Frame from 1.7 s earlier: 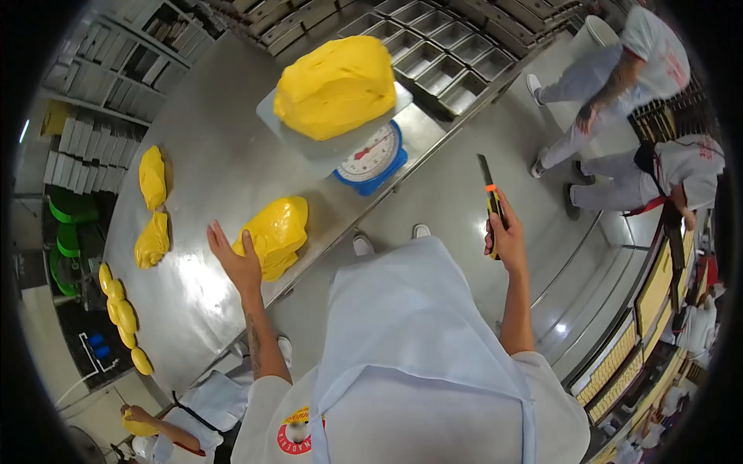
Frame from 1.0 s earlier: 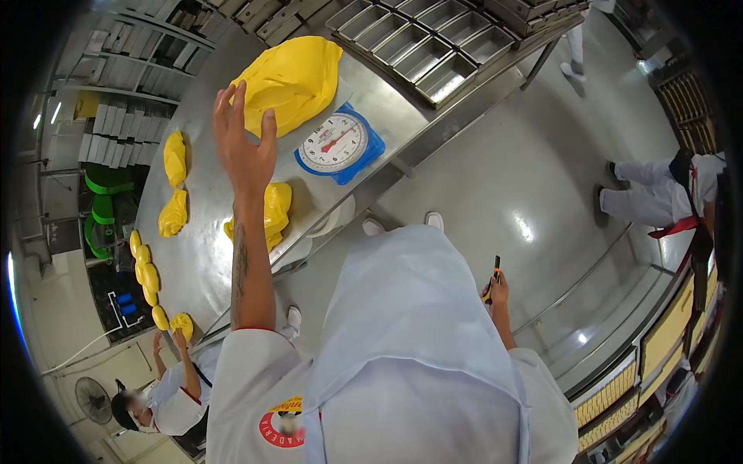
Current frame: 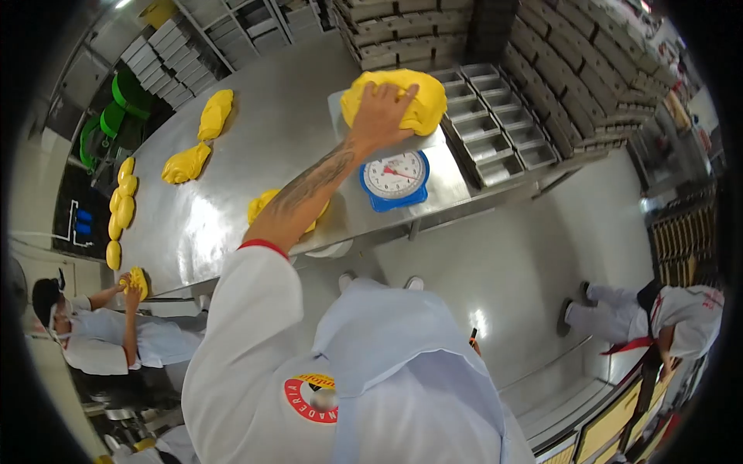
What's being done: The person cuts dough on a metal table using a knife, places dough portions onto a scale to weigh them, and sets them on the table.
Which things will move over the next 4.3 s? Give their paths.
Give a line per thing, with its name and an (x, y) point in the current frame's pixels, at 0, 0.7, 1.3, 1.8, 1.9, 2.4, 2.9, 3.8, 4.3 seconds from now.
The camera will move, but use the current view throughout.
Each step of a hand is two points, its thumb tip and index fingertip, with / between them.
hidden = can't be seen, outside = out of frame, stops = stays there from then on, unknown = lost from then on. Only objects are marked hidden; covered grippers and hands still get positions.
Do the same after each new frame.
orange and black utility knife: (475, 340) hidden hidden (406, 310) (397, 306) (318, 227) (291, 231) (293, 232) (258, 202)
oval yellow dough lump: (394, 103) (171, 74) (154, 230) stops
large ragged yellow dough lump: (279, 210) (279, 210) (279, 210) (279, 210) (279, 210) (280, 215) (276, 222) (263, 230) (249, 230)
left hand: (413, 131)/(414, 88) (99, 129)/(107, 106) (233, 250)/(237, 250) (281, 216)/(269, 177) (286, 204)/(266, 175) (279, 208)/(275, 186) (266, 207)/(262, 198) (247, 216)/(247, 213) (265, 221)/(249, 193)
right hand: (465, 343)/(470, 337) (430, 292)/(438, 281) (418, 296)/(426, 285) (399, 322)/(413, 308) (392, 318)/(405, 303) (317, 235)/(319, 210) (302, 250)/(290, 224) (303, 247)/(288, 225) (275, 227)/(260, 204)

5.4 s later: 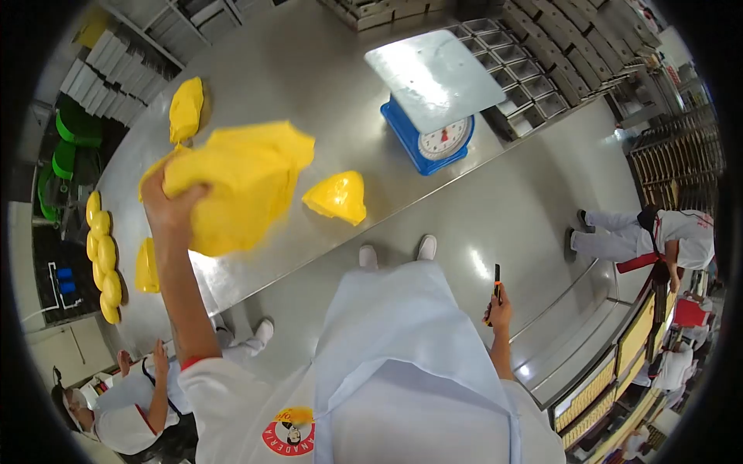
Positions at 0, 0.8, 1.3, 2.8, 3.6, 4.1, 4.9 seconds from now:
orange and black utility knife: (497, 288) (519, 295) (533, 254) (487, 229) (336, 251) (383, 261) (505, 300)
large ragged yellow dough lump: (236, 186) (441, 63) stops
tiny yellow dough scrap: hidden hidden hidden hidden (307, 232) (249, 259) (439, 32)
left hand: (199, 181)/(194, 159) (424, 27)/(396, 16) (398, 18)/(374, 10) (327, 208)/(316, 207) (297, 236)/(299, 234) (237, 260)/(244, 250) (434, 48)/(456, 15)
right hand: (493, 296)/(499, 283) (515, 299)/(521, 291) (532, 258)/(535, 250) (493, 244)/(489, 222) (364, 276)/(340, 252) (401, 281)/(386, 259) (498, 307)/(509, 297)

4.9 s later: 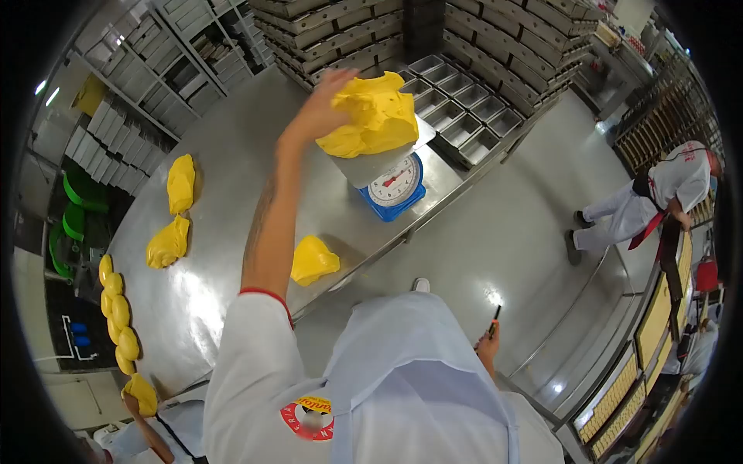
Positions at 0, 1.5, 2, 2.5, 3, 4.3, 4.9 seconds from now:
orange and black utility knife: (493, 324) (493, 307) (493, 287) (392, 263) (302, 299) (479, 285) (514, 296)
tiny yellow dough scrap: hidden hidden hidden hidden (291, 293) (353, 68) hidden
left hand: (346, 110)/(357, 74) (328, 249)/(318, 235) (297, 264)/(287, 266) (292, 277)/(289, 276) (288, 293)/(289, 291) (351, 71)/(347, 62) (292, 197)/(277, 198)
right hand: (487, 332)/(498, 320) (491, 311)/(496, 303) (492, 291)/(497, 280) (407, 277)/(391, 253) (327, 314)/(303, 298) (476, 298)/(484, 281) (510, 301)/(517, 292)

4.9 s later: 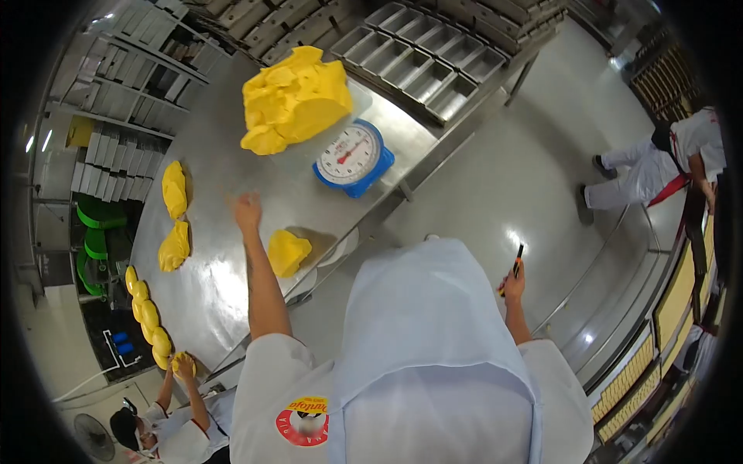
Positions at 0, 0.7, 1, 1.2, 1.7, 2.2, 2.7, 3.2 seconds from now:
orange and black utility knife: (515, 264) (499, 260) (496, 267) (494, 258) (503, 278) (512, 228) (383, 140) hidden
large ragged yellow dough lump: (295, 100) (295, 100) (295, 100) (295, 100) (294, 94) (184, 121) (209, 329) (258, 377)
small yellow dough wedge: (288, 252) (288, 252) (288, 252) (288, 252) (288, 252) (288, 252) (288, 252) (285, 268)
left hand: (258, 191)/(247, 193) (295, 239)/(278, 231) (281, 218)/(265, 207) (338, 121)/(293, 82) (327, 110)/(303, 70) (132, 156)/(146, 129) (180, 360)/(178, 340) (232, 398)/(234, 384)
right hand: (511, 271)/(520, 260) (495, 267)/(502, 256) (492, 272)/(500, 260) (491, 262)/(498, 250) (497, 283)/(508, 271) (511, 234)/(514, 224) (391, 139)/(394, 129) (273, 278)/(276, 250)

